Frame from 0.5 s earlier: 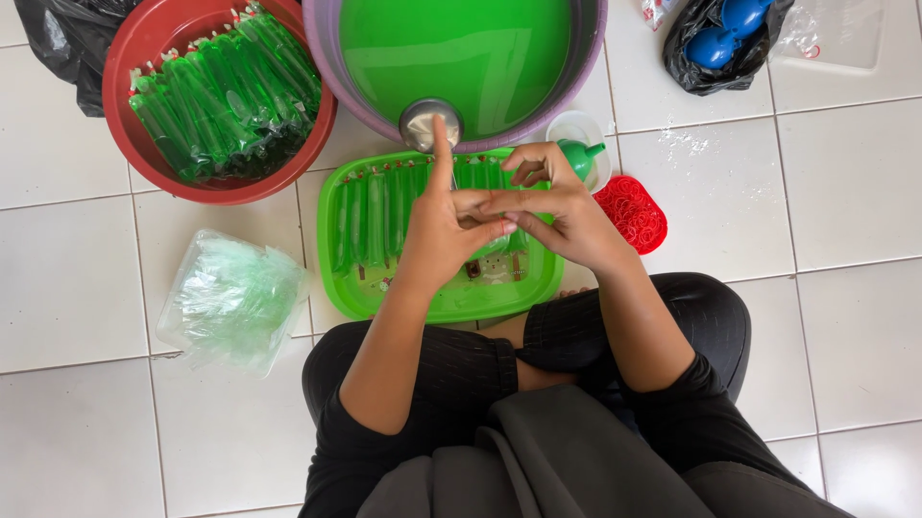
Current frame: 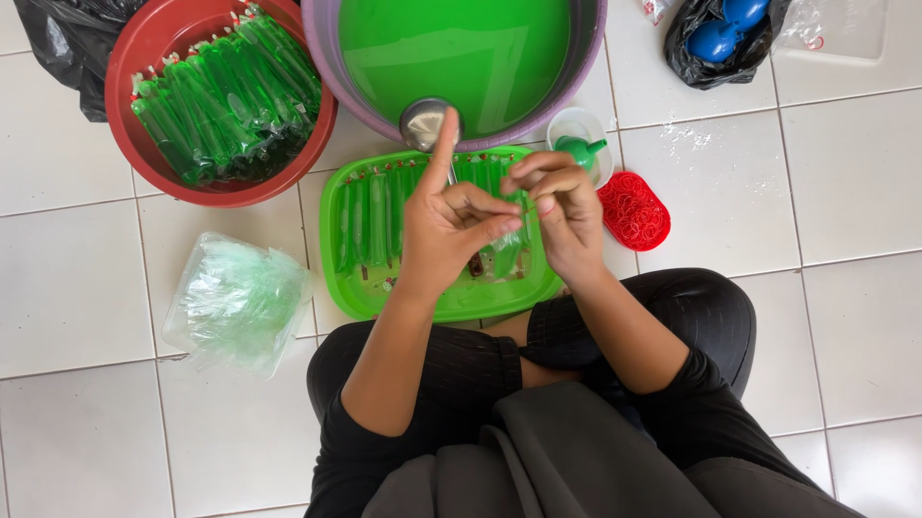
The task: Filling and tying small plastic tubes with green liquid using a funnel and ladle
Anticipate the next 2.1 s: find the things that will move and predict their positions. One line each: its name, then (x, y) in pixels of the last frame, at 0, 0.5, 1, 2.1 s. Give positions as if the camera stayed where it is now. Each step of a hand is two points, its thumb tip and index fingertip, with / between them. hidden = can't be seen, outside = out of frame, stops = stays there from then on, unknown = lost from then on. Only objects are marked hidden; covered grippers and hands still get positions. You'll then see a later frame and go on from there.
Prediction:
plastic tube of green liquid: (506, 245) (504, 228) (524, 223) (389, 196)
left hand: (525, 226)/(443, 116) (508, 197)/(436, 144) (535, 212)/(494, 160) (391, 181)/(378, 164)
right hand: (547, 195)/(534, 198) (552, 174)/(543, 106) (535, 179)/(596, 108) (522, 183)/(517, 167)

